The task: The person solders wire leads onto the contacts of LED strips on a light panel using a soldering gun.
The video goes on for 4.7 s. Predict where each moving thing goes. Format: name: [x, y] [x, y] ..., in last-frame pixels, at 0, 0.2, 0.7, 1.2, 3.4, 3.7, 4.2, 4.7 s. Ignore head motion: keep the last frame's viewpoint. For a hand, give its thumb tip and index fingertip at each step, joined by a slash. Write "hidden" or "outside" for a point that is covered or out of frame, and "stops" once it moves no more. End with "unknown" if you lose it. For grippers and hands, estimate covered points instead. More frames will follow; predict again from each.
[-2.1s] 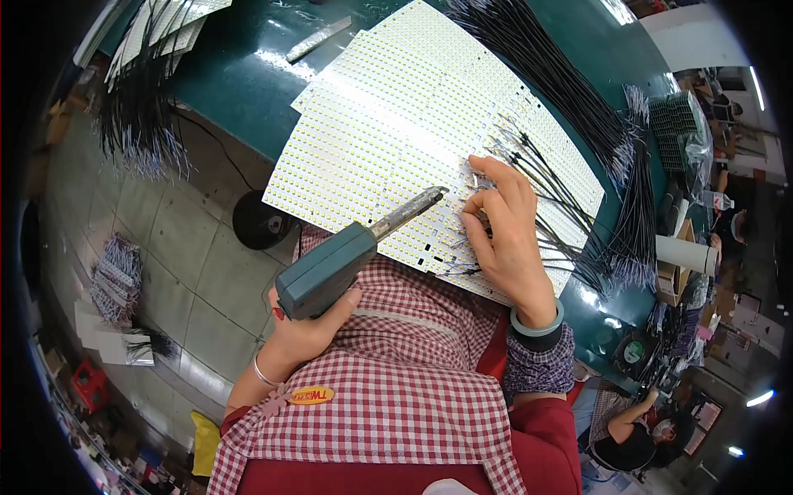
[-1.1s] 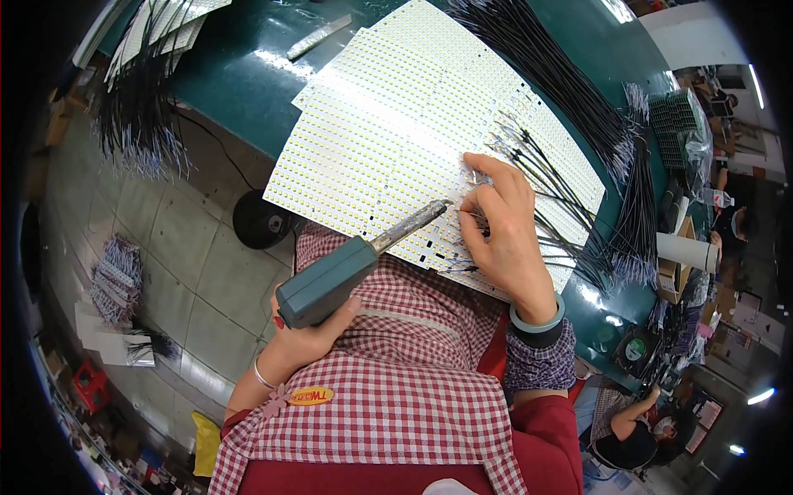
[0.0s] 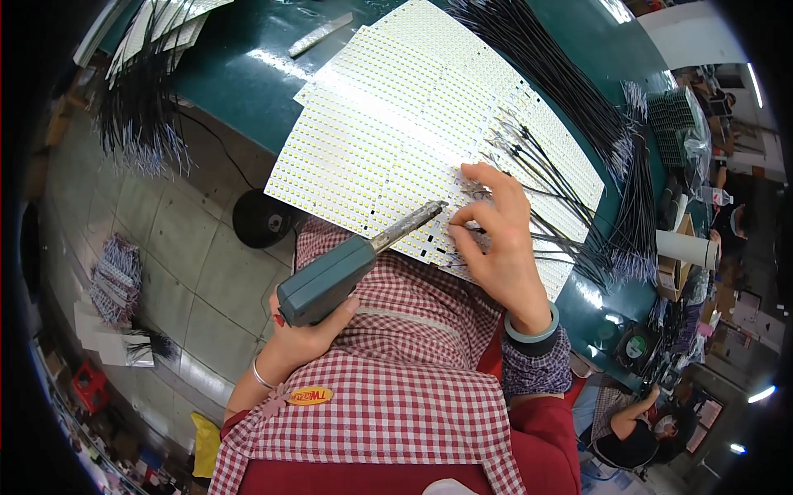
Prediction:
dark green soldering gun: [344, 267] [342, 267] [348, 273] [351, 276] hidden [334, 275] [345, 284] [333, 286]

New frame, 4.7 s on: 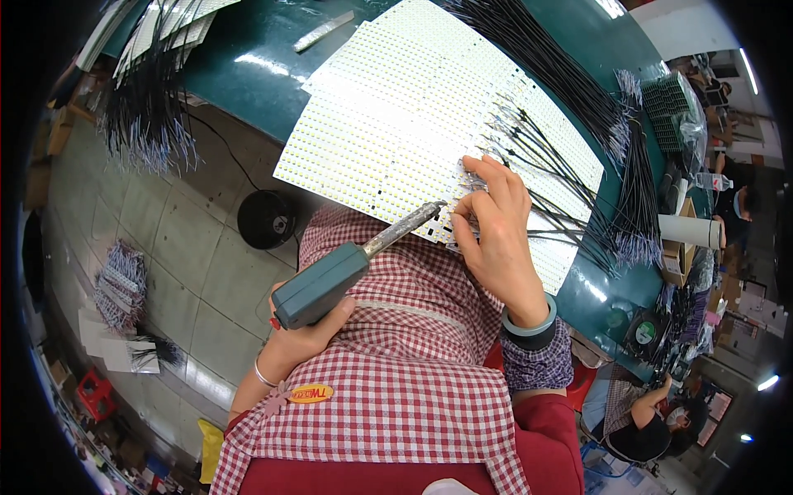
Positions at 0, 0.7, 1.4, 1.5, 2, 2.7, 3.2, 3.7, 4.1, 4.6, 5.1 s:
dark green soldering gun: [339, 272] [332, 270] [330, 270] [330, 270] [330, 270] [342, 280] [329, 279] [326, 275] [324, 277] [334, 288] [336, 290]
left hand: [351, 306]/[344, 285] [344, 304]/[337, 282] [344, 304]/[337, 282] [344, 304]/[336, 282] [344, 304]/[335, 280] [348, 311]/[343, 298] [342, 311]/[337, 295] [340, 308]/[333, 286] [338, 309]/[331, 290] [342, 319]/[337, 302] [342, 321]/[338, 307]

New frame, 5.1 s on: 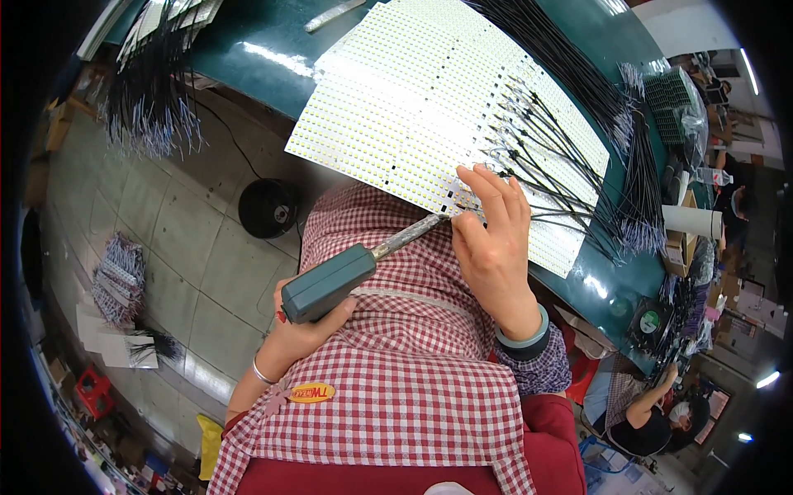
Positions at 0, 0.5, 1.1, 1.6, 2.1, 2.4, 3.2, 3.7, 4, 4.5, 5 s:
dark green soldering gun: [346, 271] [331, 266] [346, 272] [300, 252] [242, 134] [190, 161] [71, 260] [116, 276] [146, 221] [203, 146] [266, 101]
white LED panel with a row of black leads: [442, 151] [442, 151] [442, 151] [442, 151] [445, 146] [420, 110] outside outside outside stops
stack of white LED panels: [458, 54] [458, 54] [458, 54] [458, 54] [458, 54] [458, 54] [458, 54] [458, 54] [458, 54] [454, 114] [473, 123]
left hand: [352, 304]/[348, 289] [343, 301]/[338, 275] [352, 304]/[346, 285] [328, 290]/[314, 253] [296, 151]/[264, 134] [270, 183]/[224, 148] [100, 218]/[83, 229] [146, 246]/[127, 257] [184, 208]/[161, 210] [255, 152]/[230, 137] [311, 134]/[285, 103]
right hand: [466, 224]/[469, 229] [467, 223]/[471, 224] [467, 225]/[470, 218] [467, 227]/[470, 221] [474, 231]/[479, 217] [555, 117]/[562, 87] outside outside [299, 102]/[300, 33] [419, 191]/[384, 161] [505, 170]/[492, 140]

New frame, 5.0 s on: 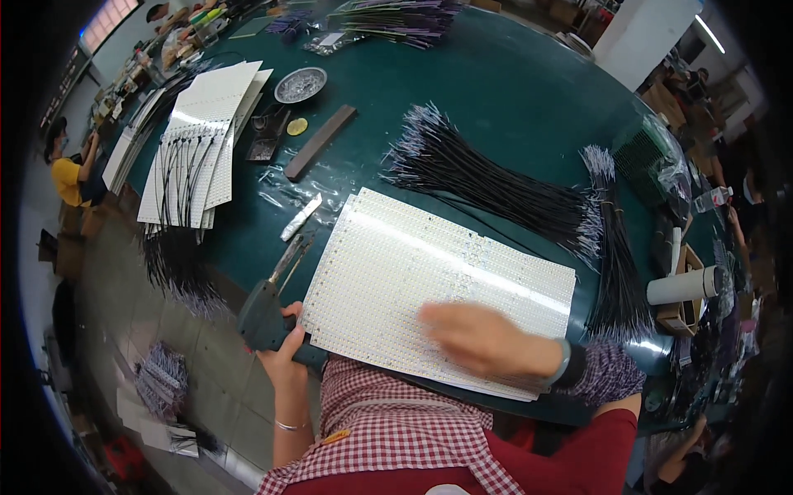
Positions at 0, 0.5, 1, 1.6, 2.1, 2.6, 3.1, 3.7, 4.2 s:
dark green soldering gun: [265, 306] [264, 322] [263, 331] [320, 377] [353, 402] [353, 403] [359, 405] [352, 403] [348, 400]
left hand: [300, 329]/[279, 304] [302, 340]/[276, 317] [302, 349]/[282, 326] [337, 411]/[329, 379] [363, 427]/[359, 417] [364, 424]/[358, 412] [365, 426]/[362, 412] [361, 423]/[356, 411] [360, 422]/[356, 408]
right hand: [448, 340]/[428, 324] [394, 177]/[393, 172] [403, 155]/[403, 154] [452, 353]/[455, 350] [443, 364]/[449, 364] [444, 365]/[450, 365] [443, 361]/[447, 363] [443, 361]/[449, 363] [441, 368]/[442, 364]

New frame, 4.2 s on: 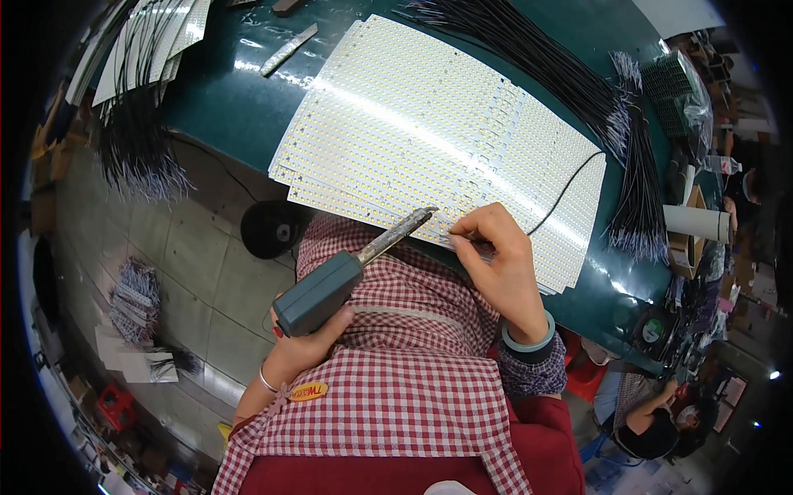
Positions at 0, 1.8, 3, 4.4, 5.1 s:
dark green soldering gun: [335, 282] [349, 288] [258, 246] [266, 212] [336, 149]
black wire lead: [549, 214] [549, 218] [542, 230] stops
left hand: [350, 312]/[344, 294] [355, 317]/[352, 295] [292, 293]/[285, 252] [296, 252]/[301, 213] [361, 218]/[355, 159]
right hand: [458, 240]/[461, 233] [458, 234]/[466, 233] [493, 323]/[497, 303] [481, 233]/[490, 230] [496, 331]/[487, 331]

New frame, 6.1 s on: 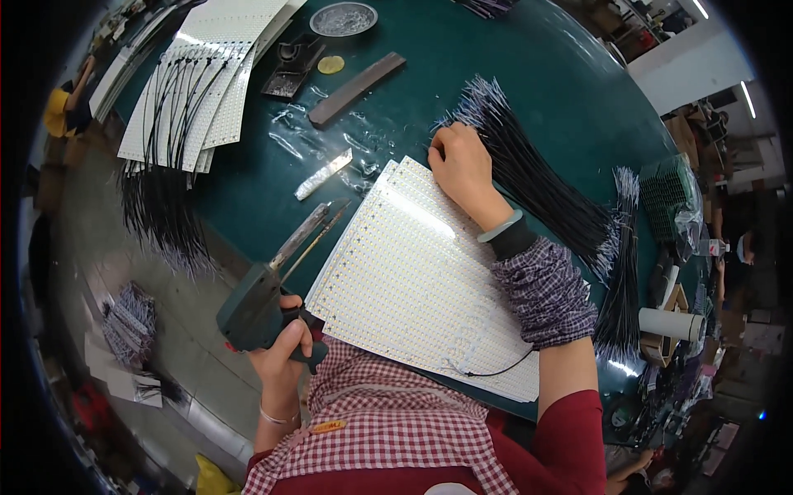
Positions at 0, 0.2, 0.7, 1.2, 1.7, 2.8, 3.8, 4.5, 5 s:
dark green soldering gun: [259, 292] [262, 301] [317, 328] [350, 363] [358, 381] [353, 379] [360, 380] [361, 383] [365, 386]
black wire lead: hidden hidden [535, 282] [534, 321] stops
left hand: [294, 324]/[277, 290] [298, 331]/[285, 301] [346, 368]/[329, 324] [364, 397]/[363, 369] [365, 404]/[362, 387] [364, 405]/[360, 390] [364, 404]/[362, 388] [365, 405]/[365, 390] [369, 403]/[368, 389]
right hand: [435, 150]/[439, 149] [444, 162]/[450, 162] [488, 305]/[491, 300] [474, 349]/[480, 345] [462, 348]/[469, 343] stops

